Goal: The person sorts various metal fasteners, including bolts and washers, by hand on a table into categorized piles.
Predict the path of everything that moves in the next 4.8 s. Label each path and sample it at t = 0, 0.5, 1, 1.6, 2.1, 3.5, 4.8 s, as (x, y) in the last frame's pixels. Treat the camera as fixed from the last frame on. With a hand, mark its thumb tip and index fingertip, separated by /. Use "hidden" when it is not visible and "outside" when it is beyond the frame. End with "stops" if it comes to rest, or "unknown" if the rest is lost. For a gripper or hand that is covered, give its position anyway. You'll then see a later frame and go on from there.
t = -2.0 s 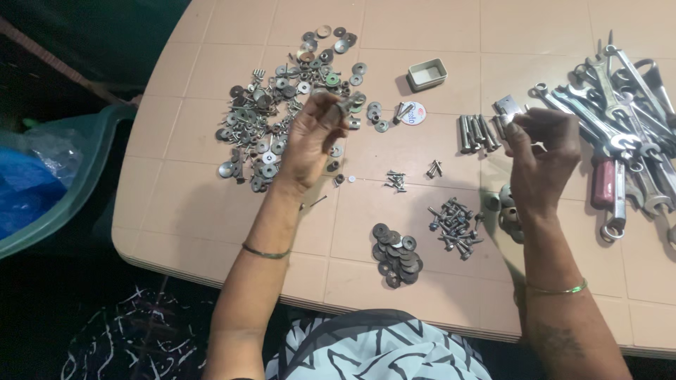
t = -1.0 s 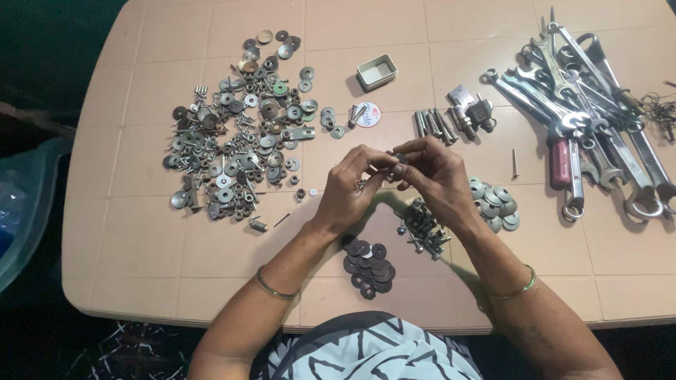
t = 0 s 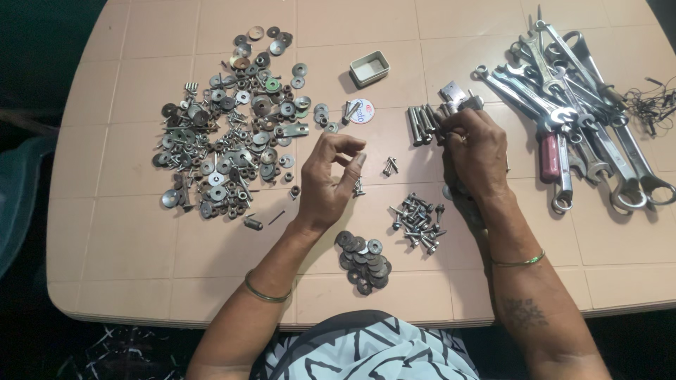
left hand: (361, 156)/(358, 146) (364, 154)/(360, 144) (621, 352)/(639, 291) outside/(558, 305) outside (275, 186)/(249, 189) (319, 192)/(315, 189)
right hand: (454, 131)/(448, 122) (456, 130)/(448, 116) (463, 117)/(473, 95) (468, 113)/(480, 103) (466, 115)/(474, 109) (317, 246)/(303, 224) (339, 203)/(331, 190)

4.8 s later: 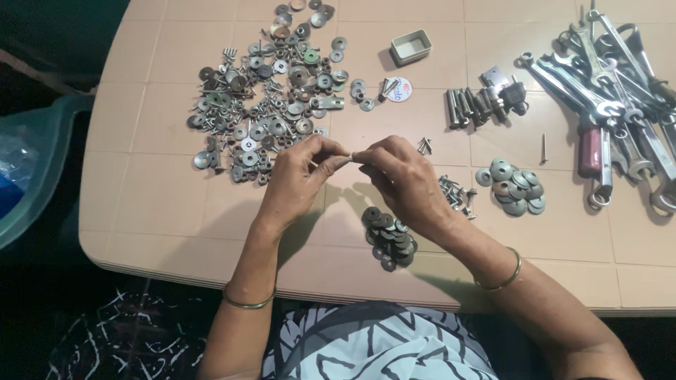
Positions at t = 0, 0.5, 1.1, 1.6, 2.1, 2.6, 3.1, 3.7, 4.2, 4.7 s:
long steel bolt: hidden hidden hidden hidden hidden hidden (318, 145) (372, 159) (414, 132) (451, 108)
left hand: (344, 159)/(341, 156) (261, 146)/(249, 133) (212, 160)/(206, 155) (251, 181)/(245, 166) (233, 175)/(240, 171) (247, 175)/(246, 165) (316, 144)/(326, 131) (367, 156)/(358, 147) (271, 109)/(267, 111) (233, 107)/(226, 104)
right hand: (364, 172)/(357, 157) (466, 108)/(468, 109) (475, 119)/(480, 116) (454, 127)/(454, 130) (412, 140)/(419, 140) (411, 140)/(418, 142) (398, 145)/(399, 139) (382, 171)/(377, 159) (479, 116)/(479, 116) (478, 133)/(476, 124)

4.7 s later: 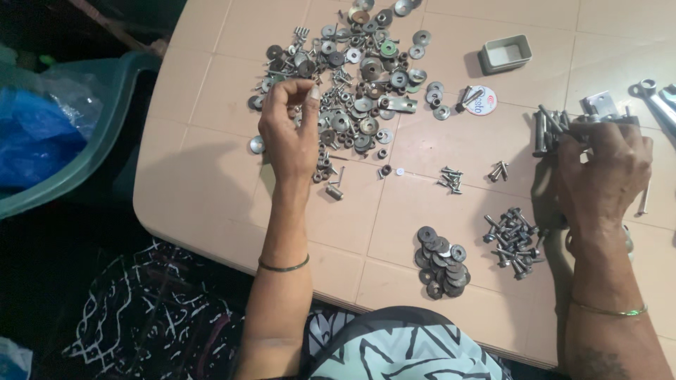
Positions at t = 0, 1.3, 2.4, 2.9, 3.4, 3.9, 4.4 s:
long steel bolt: (549, 118) (560, 127) hidden hidden hidden hidden hidden
dark steel bolt: hidden hidden (319, 114) (434, 169) (553, 122) hidden hidden
shiny silver bolt: (472, 98) (472, 98) (472, 98) (472, 98) (472, 98) (472, 98) (457, 104)
left hand: (316, 91)/(309, 87) (283, 146)/(269, 129) (312, 102)/(318, 97) (425, 157)/(423, 152) (398, 136)/(394, 131) (334, 108)/(334, 108) (446, 115)/(445, 105)
right hand: (578, 152)/(578, 141) (564, 155)/(572, 144) (524, 145)/(532, 141) (440, 189)/(444, 172) (565, 129)/(572, 133) (586, 136)/(582, 136) (610, 121)/(611, 118)

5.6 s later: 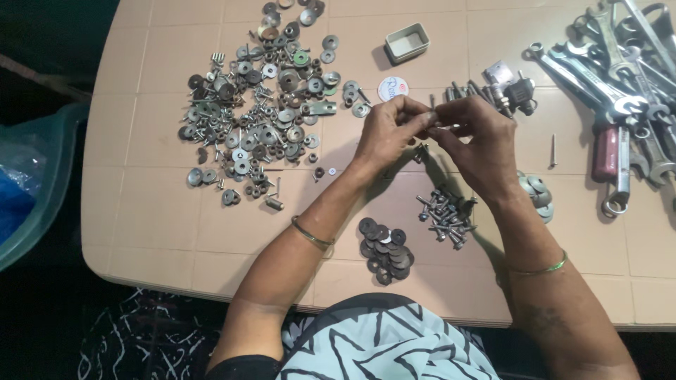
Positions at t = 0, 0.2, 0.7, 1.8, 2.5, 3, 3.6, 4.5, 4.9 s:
thin dark bolt: (364, 97) (364, 97) (364, 97) hidden (409, 102) (434, 108) hidden hidden hidden
left hand: (428, 118)/(426, 117) (434, 112)/(436, 110) (330, 82)/(331, 76) (359, 103)/(355, 94) (402, 104)/(402, 98) (424, 116)/(424, 115) (262, 83)/(257, 80) (261, 124)/(260, 125) (284, 145)/(280, 129)
right hand: (433, 128)/(442, 113) (439, 119)/(450, 113) (502, 102)/(503, 101) (490, 91)/(491, 89) (419, 131)/(431, 114) (433, 120)/(443, 112) (508, 114)/(506, 110) (517, 113)/(516, 109) (516, 112)/(515, 107)

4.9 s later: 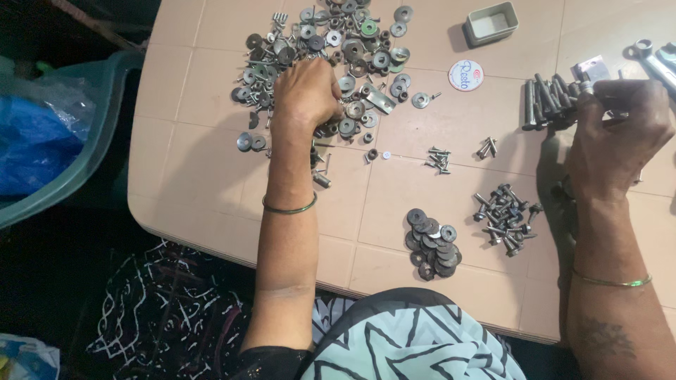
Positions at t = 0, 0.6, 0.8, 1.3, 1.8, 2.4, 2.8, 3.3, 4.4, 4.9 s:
short silver screw: hidden (433, 99) (488, 119) (501, 138) (489, 193) hidden hidden hidden hidden hidden
metal cylindrical sleeve: (321, 180) (321, 180) (321, 180) (321, 180) (321, 180) (321, 180) (321, 180) (321, 180) (404, 158) (432, 144)
left hand: (339, 115)/(338, 99) (433, 100)/(431, 88) (481, 116)/(480, 107) (497, 121)/(497, 111) (408, 25)/(403, 25) (306, 56)/(305, 57) (298, 148)/(297, 133) (296, 148)/(299, 136) (401, 163)/(400, 157) (413, 143)/(424, 142)
right hand: (598, 112)/(599, 106) (556, 101)/(563, 97) (491, 134)/(507, 115) (509, 145)/(517, 130) (503, 190)/(496, 176) (505, 135)/(510, 129) (495, 131)/(502, 129) (491, 132)/(498, 133) (433, 170)/(429, 143) (448, 143)/(444, 142)

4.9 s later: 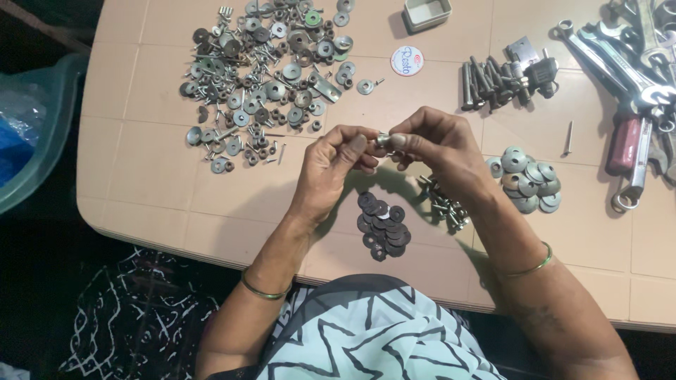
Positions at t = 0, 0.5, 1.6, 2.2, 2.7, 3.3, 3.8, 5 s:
metal cylindrical sleeve: (384, 140) hidden (564, 65) hidden hidden hidden hidden hidden
thin rusty screw: hidden hidden hidden hidden hidden (396, 109) (431, 104) (447, 126)
left hand: (363, 141)/(375, 139) (339, 161)/(340, 154) (261, 97)/(258, 86) (240, 70)/(231, 60) (350, 87)/(345, 85) (379, 115)/(384, 107) (395, 119)/(389, 106) (224, 43)/(218, 45)
right hand: (399, 138)/(396, 138) (525, 74)/(535, 74) (509, 94)/(507, 91) (514, 80)/(515, 82) (461, 94)/(467, 97) (427, 124)/(432, 103) (444, 115)/(449, 106) (448, 144)/(454, 135)

